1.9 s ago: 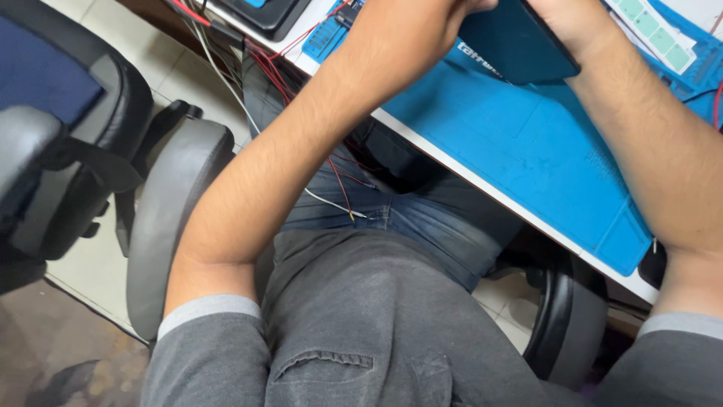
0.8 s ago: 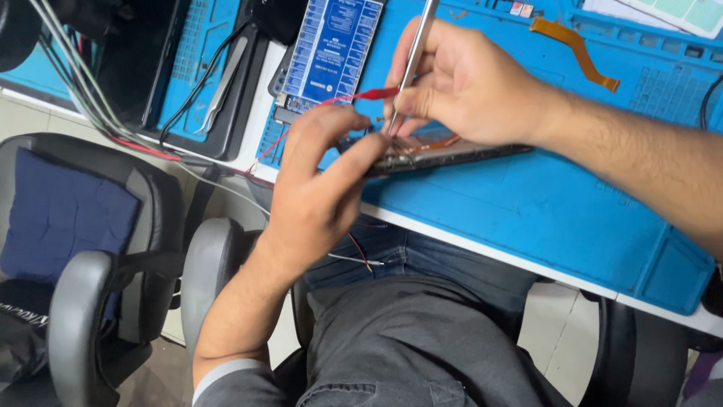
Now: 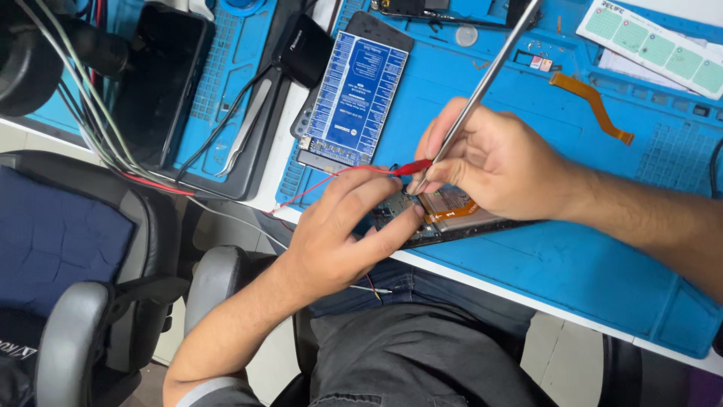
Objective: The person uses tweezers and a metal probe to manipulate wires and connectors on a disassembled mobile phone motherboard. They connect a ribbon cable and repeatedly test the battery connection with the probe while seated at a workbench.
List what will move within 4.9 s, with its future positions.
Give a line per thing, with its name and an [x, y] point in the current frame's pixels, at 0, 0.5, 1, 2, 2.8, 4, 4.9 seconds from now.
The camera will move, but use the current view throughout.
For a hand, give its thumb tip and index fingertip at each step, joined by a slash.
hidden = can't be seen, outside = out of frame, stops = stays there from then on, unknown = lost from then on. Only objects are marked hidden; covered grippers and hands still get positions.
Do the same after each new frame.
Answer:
disassembled mobile phone: [446, 219] [440, 219] [436, 225] [435, 229] stops
long metal tweezers used as a probe: [477, 96] [492, 100] [492, 110] [492, 118] [490, 121] stops
red alligator clip lead: [413, 167] [415, 175] [414, 186] [412, 191] stops
left hand: [405, 227]/[419, 211] [401, 230]/[419, 221] [396, 232]/[417, 234] [381, 237]/[371, 238] [384, 239]/[371, 241] [384, 246]/[371, 242] [382, 248]/[370, 245]
right hand: [437, 166]/[432, 153] [439, 170]/[439, 162] [434, 182]/[435, 170] [436, 187]/[435, 174] stops

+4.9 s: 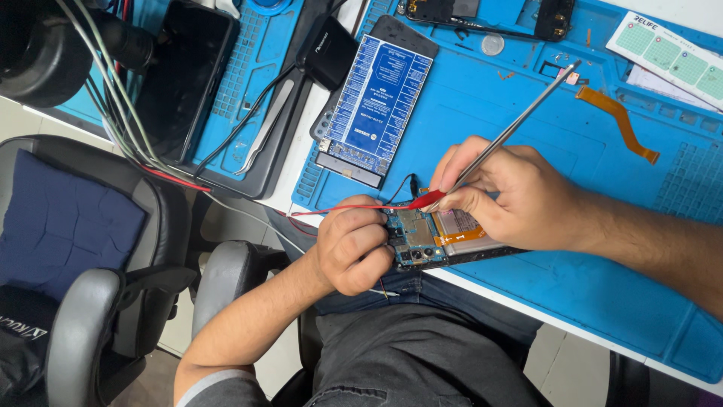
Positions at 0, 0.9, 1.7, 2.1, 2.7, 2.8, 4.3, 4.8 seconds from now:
disassembled mobile phone: [448, 236] [450, 231] [473, 212] [469, 199] [472, 195] [474, 192] [481, 178] [493, 151]
long metal tweezers used as a probe: [507, 133] [496, 113] [462, 117] [454, 106] hidden hidden hidden hidden
red alligator clip lead: [427, 200] [428, 183] [433, 134] [431, 107] hidden hidden hidden hidden
left hand: [397, 251]/[387, 247] [394, 242]/[390, 241] [412, 221]/[398, 214] [406, 210]/[388, 209] [415, 204]/[403, 198] [417, 200]/[406, 198] [424, 179]/[422, 168] unknown
right hand: [449, 194]/[449, 184] [451, 182]/[449, 169] [449, 146]/[453, 129] [446, 123]/[442, 118] [449, 124]/[443, 120] [451, 127]/[444, 122] [453, 109]/[440, 111] [449, 111]/[441, 110]

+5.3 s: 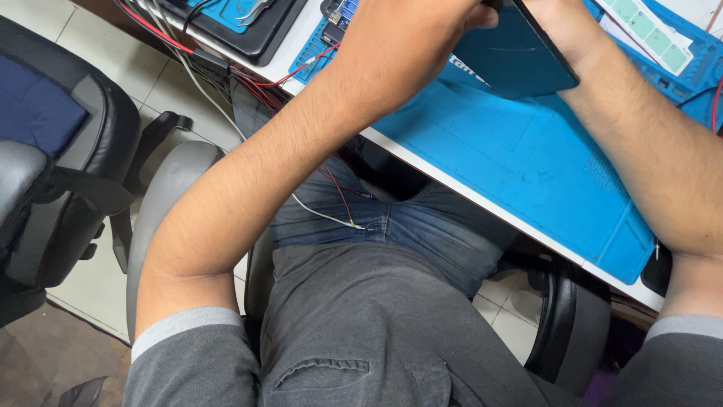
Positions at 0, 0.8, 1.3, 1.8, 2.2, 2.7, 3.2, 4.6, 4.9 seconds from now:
disassembled mobile phone: [515, 54] [514, 62] [516, 63] [518, 63] [546, 60] [529, 64] [511, 71] [479, 95] [476, 97]
long metal tweezers used as a probe: hidden hidden hidden hidden outside outside outside [576, 6] [575, 32]
red alligator clip lead: hidden hidden hidden hidden [491, 5] [487, 24] [479, 49] [479, 58] [475, 76]

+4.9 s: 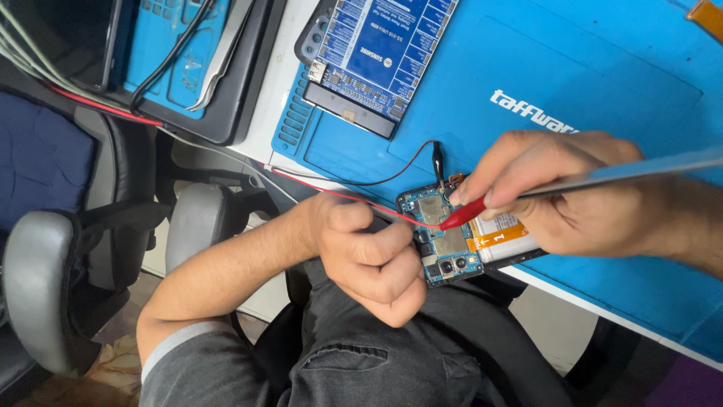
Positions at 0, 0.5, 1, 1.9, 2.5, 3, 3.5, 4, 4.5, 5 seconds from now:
long metal tweezers used as a probe: [610, 176] [598, 210] [591, 214] [596, 211] [571, 174] [556, 169] [514, 170] [513, 159] [507, 164] [545, 151]
red alligator clip lead: [463, 214] [460, 223] [457, 225] [455, 222] [454, 215] [446, 214] [446, 218] [441, 212] [437, 212] [444, 203]
right hand: [490, 197]/[503, 189] [491, 206]/[495, 194] [496, 221]/[491, 200] [493, 224]/[492, 197] [482, 206]/[491, 197] [479, 200]/[479, 202] [473, 211]/[479, 203] [470, 204]/[473, 197] [473, 199]/[472, 194] [478, 192]/[473, 189]

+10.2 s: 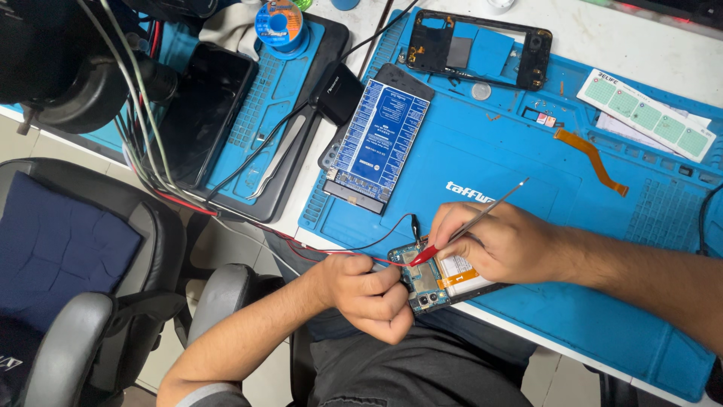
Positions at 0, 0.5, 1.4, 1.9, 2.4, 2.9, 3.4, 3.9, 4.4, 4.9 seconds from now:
disassembled mobile phone: [444, 277] [442, 277] [442, 274] [444, 271] [463, 263] [485, 238] [496, 219] stops
long metal tweezers used as a probe: [482, 214] [479, 215] [476, 211] [467, 183] [465, 155] [456, 163] [448, 169] stops
red alligator clip lead: [424, 256] [422, 255] [421, 253] [421, 236] [425, 213] [431, 179] [433, 162] stops
left hand: [401, 296]/[401, 306] [400, 296]/[401, 306] [399, 295]/[399, 305] [399, 291]/[399, 300] [405, 274]/[410, 292] [426, 252]/[435, 250] [454, 230]/[458, 218] stops
right hand: [447, 248]/[443, 245] [445, 247]/[440, 247] [446, 245]/[438, 243] [442, 232]/[437, 224] [442, 216]/[439, 204] [448, 187]/[443, 173] [452, 172]/[438, 174] [450, 175]/[440, 176] [451, 172]/[439, 170] [450, 173]/[441, 171]

